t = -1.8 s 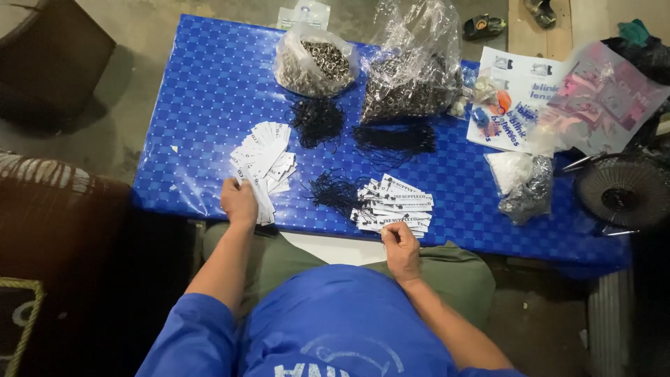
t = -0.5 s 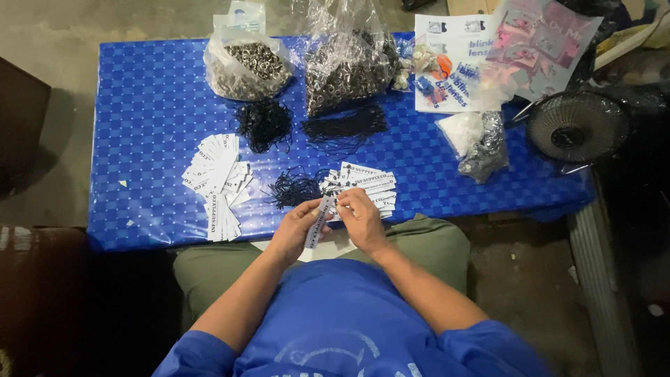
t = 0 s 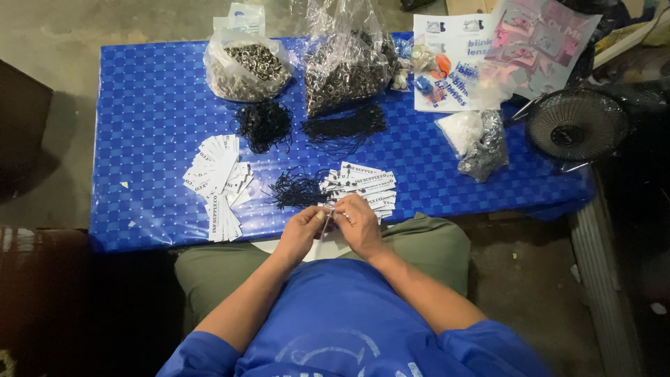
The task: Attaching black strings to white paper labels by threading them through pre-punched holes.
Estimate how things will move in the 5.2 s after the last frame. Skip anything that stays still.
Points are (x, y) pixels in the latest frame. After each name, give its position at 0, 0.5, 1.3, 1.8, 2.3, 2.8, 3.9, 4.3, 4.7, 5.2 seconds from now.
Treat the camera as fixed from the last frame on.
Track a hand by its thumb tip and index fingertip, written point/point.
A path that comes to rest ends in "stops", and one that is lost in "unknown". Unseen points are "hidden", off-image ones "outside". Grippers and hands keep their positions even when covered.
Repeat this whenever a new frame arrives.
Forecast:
white printed paper label: (323, 226) (322, 240) (323, 246) (378, 182) (382, 184) (397, 182) (366, 172) stops
thin black string: hidden hidden hidden hidden hidden hidden (357, 152) (359, 154) (365, 151) (373, 148)
left hand: (322, 214)/(331, 213) (326, 220)/(325, 222) (310, 216)/(314, 215) (278, 211)/(285, 212) (287, 213)/(292, 215) (293, 207)/(300, 212) (308, 223)/(269, 196) stops
right hand: (333, 211)/(337, 216) (327, 220)/(334, 224) (339, 228)/(338, 228) (369, 202)/(375, 204) (377, 202)/(381, 202) (382, 197)/(387, 199) (374, 160)/(375, 151) (375, 158)/(380, 156) (383, 152)/(387, 156) (387, 141)/(387, 136)

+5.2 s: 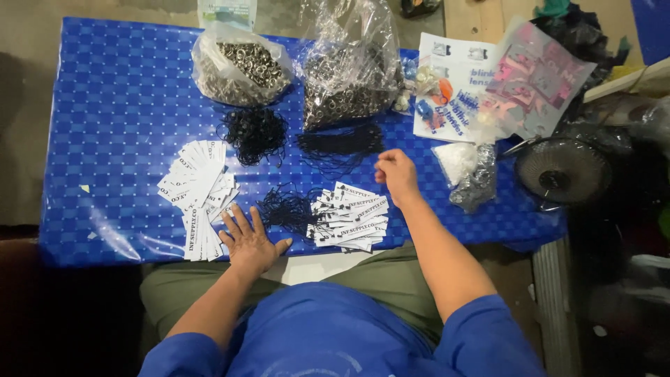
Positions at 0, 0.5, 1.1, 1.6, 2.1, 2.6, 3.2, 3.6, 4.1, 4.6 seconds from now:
thin black string: (366, 170) (365, 180) (326, 238) (332, 228) (335, 227) (322, 254) stops
left hand: (291, 242)/(252, 209) (273, 234)/(232, 207) (312, 237)/(312, 237) (297, 236)/(293, 237) (299, 235)/(300, 232) (326, 261)/(318, 256) (318, 263)/(321, 263) (320, 263)/(323, 245) (323, 265)/(327, 254) (318, 264)/(326, 252)
right hand: (382, 164)/(381, 159) (376, 177)/(371, 169) (340, 250)/(339, 245) (365, 232)/(363, 226) (369, 229)/(369, 220) (325, 271)/(324, 274) stops

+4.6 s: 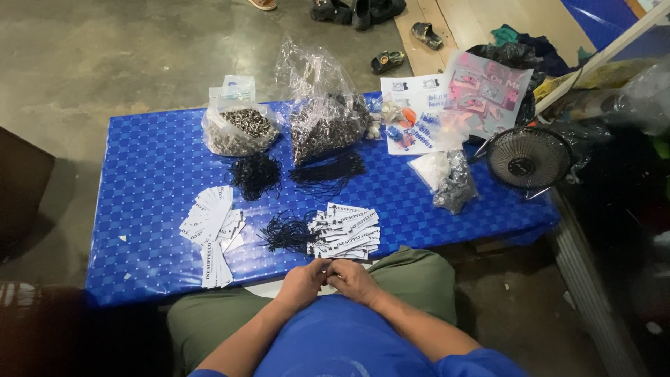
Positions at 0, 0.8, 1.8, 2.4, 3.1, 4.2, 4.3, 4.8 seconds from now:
white printed paper label: (208, 262) (208, 262) (213, 246) (208, 244) (208, 244) (193, 240) (196, 240) (244, 228)
thin black string: (327, 270) (339, 261) (340, 262) (364, 249) (363, 251) (360, 253) (360, 253) (365, 250)
left hand: (323, 276)/(329, 264) (233, 263)/(209, 260) (225, 259)/(206, 267) (213, 249)/(204, 259) (219, 259)/(206, 259) (199, 261)/(195, 259) (200, 261)/(194, 258) (242, 240)/(234, 244)
right hand: (329, 278)/(329, 280) (337, 261)/(340, 264) (337, 263)/(341, 266) (372, 238)/(371, 240) (376, 241)/(374, 241) stops

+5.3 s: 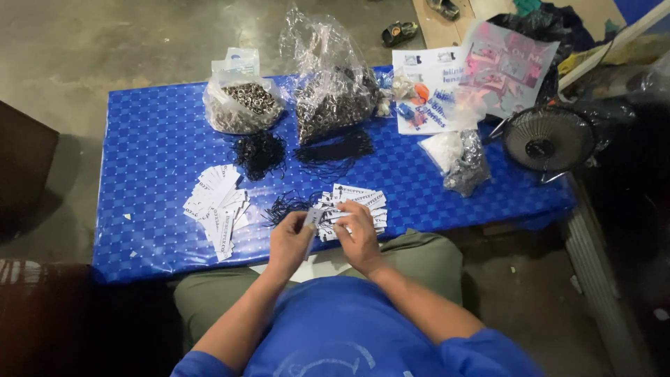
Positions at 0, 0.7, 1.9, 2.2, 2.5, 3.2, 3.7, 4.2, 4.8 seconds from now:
white printed paper label: (310, 227) (322, 256) (322, 245) (320, 248) (317, 255) (317, 264) (324, 254) (316, 247) (368, 209)
thin black string: (332, 214) (325, 229) (328, 233) (327, 235) (328, 237) (326, 240) (326, 242) (316, 242) (320, 242)
left hand: (313, 228)/(311, 217) (318, 235)/(327, 237) (330, 238)/(330, 238) (325, 234)/(330, 239) (325, 241)/(327, 243) (323, 243)/(321, 244) (326, 244)/(324, 247) (292, 237)/(296, 239) (270, 241)/(275, 243)
right hand: (334, 222)/(338, 228) (330, 234)/(336, 239) (331, 236)/(334, 244) (330, 237)/(335, 243) (329, 241)/(336, 248) (327, 244)/(331, 249) (330, 247)/(331, 242) (333, 247)/(335, 246) (363, 228)/(365, 229)

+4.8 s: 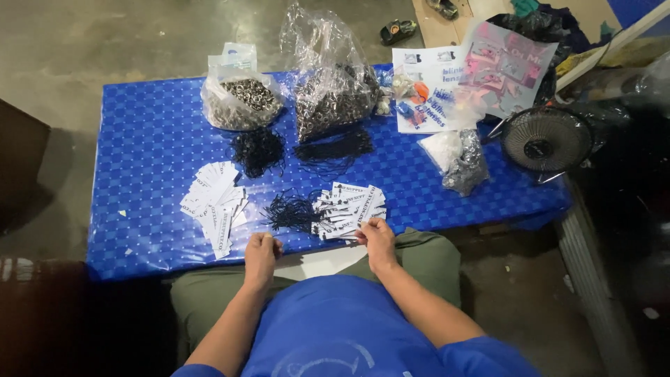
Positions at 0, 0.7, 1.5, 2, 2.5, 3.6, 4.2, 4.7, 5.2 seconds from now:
white printed paper label: (367, 206) (371, 191) (359, 199) stops
thin black string: (319, 239) (317, 214) hidden hidden hidden hidden hidden hidden hidden
thin black string: hidden hidden hidden (341, 173) (341, 173) (350, 173) (356, 176) (373, 178) (390, 190)
left hand: (270, 237)/(274, 239) (273, 214)/(279, 220) (306, 250)/(279, 219) (313, 252)/(285, 220) (312, 253)/(285, 218) (314, 254)/(286, 220) (314, 253)/(286, 220) (313, 252)/(285, 219) (309, 251)/(281, 217)
right hand: (363, 225)/(364, 226) (363, 202)/(362, 209) (368, 186)/(365, 174) (364, 182)/(357, 166) (361, 178)/(357, 170) (370, 176)/(366, 169) (372, 179)/(374, 176) (391, 179)/(395, 182) (403, 194)/(404, 198)

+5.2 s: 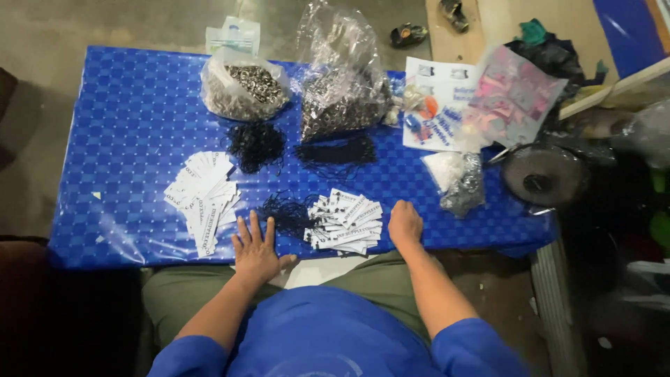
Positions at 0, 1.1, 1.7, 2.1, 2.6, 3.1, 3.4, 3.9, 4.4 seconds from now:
white printed paper label: hidden hidden hidden hidden hidden (200, 232) (200, 232) (200, 232) (194, 215)
thin black string: (384, 204) (332, 207) (336, 216) (319, 239) (321, 248) (322, 252) (322, 251) (349, 238) (341, 240)
left hand: (295, 259)/(270, 220) (306, 216)/(299, 214) (307, 220)/(310, 214) (319, 238)/(320, 216) (321, 246)/(323, 223) (320, 250)/(327, 229) (318, 249)/(327, 230) (217, 229)/(190, 221) (204, 224)/(193, 228)
right hand: (396, 209)/(396, 213) (364, 212)/(362, 209) (365, 226)/(361, 217) (321, 245)/(318, 236) (321, 254)/(319, 252) (325, 256)/(324, 258) (326, 255)/(325, 256) (353, 235)/(351, 236) (345, 238)/(345, 239)

